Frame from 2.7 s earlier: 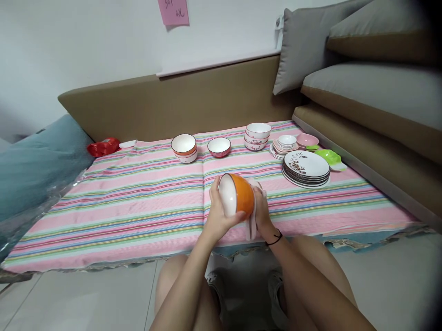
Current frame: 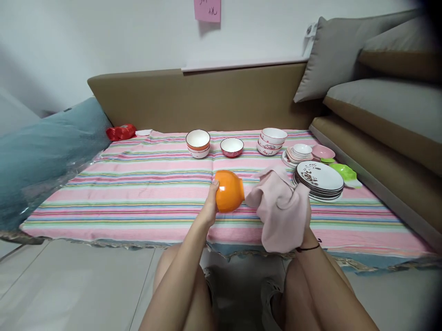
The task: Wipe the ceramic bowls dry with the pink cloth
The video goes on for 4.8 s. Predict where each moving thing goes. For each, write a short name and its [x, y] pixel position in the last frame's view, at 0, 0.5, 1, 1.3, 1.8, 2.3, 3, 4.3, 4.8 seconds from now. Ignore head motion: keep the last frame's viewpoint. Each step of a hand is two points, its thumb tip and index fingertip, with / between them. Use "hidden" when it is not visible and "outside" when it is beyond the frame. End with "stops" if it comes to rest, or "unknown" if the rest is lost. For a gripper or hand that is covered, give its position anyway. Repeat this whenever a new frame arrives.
orange ceramic bowl: [229, 191] [234, 198] [238, 200] [239, 205] [235, 213] [237, 215] hidden [239, 196] [250, 198]
pink cloth: [280, 210] [263, 202] [268, 195] [259, 206] [247, 210] [249, 211] [244, 202] [251, 198] [272, 197]
left hand: [217, 180]/[226, 179] [228, 186]/[232, 185] [232, 190]/[229, 184] [234, 192]/[234, 185] [238, 195]/[241, 190] [240, 196]/[241, 188] [236, 189]/[245, 190] [231, 183]/[232, 177] [232, 189]/[232, 183]
right hand: [289, 184]/[277, 190] [278, 190]/[267, 184] [283, 191]/[274, 195] [264, 201]/[257, 191] [242, 223]/[242, 189] [247, 202]/[246, 184] [257, 190]/[257, 179] [265, 186]/[244, 185] [269, 188]/[242, 195]

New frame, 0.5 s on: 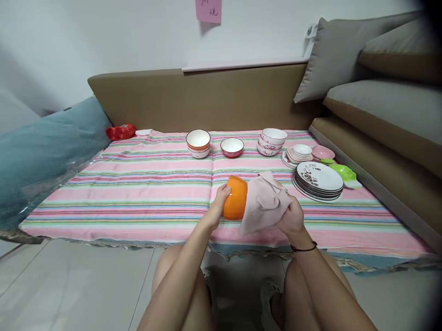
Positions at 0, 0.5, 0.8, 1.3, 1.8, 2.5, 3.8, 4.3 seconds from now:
orange ceramic bowl: [235, 198] [239, 200] [240, 205] [236, 212] [238, 215] hidden [240, 196] [251, 197]
pink cloth: [264, 202] [269, 195] [260, 206] [248, 210] [250, 211] [245, 202] [252, 198] [273, 197]
left hand: [229, 186]/[233, 185] [233, 189]/[230, 184] [236, 192]/[235, 185] [239, 194]/[242, 189] [241, 195]/[242, 188] [237, 189]/[246, 190] [232, 183]/[233, 177] [233, 189]/[233, 183]
right hand: [280, 190]/[268, 184] [284, 191]/[275, 195] [265, 201]/[258, 190] [243, 222]/[243, 189] [249, 202]/[247, 183] [258, 190]/[258, 179] [266, 186]/[245, 185] [270, 188]/[243, 195]

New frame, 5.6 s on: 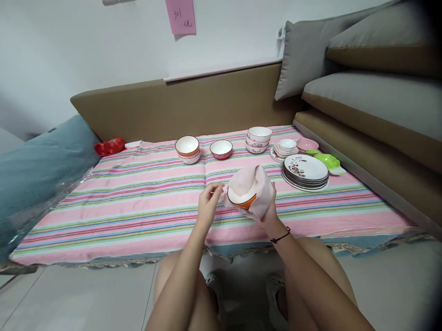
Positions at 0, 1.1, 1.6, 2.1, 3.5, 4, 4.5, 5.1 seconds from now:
orange ceramic bowl: [242, 196] [233, 211] [233, 220] [230, 214] hidden hidden [225, 201] [223, 213]
pink cloth: [253, 187] [250, 203] [245, 203] [248, 205] [234, 194] [233, 195] [233, 201] [225, 196]
left hand: [222, 187]/[226, 188] [202, 182]/[225, 183] [226, 196]/[226, 184] [220, 192]/[219, 190] [232, 193]/[232, 197] [243, 204]/[236, 207] [238, 199]/[230, 206] [222, 192]/[222, 199]
right hand: [273, 182]/[245, 182] [255, 186]/[229, 192] unknown

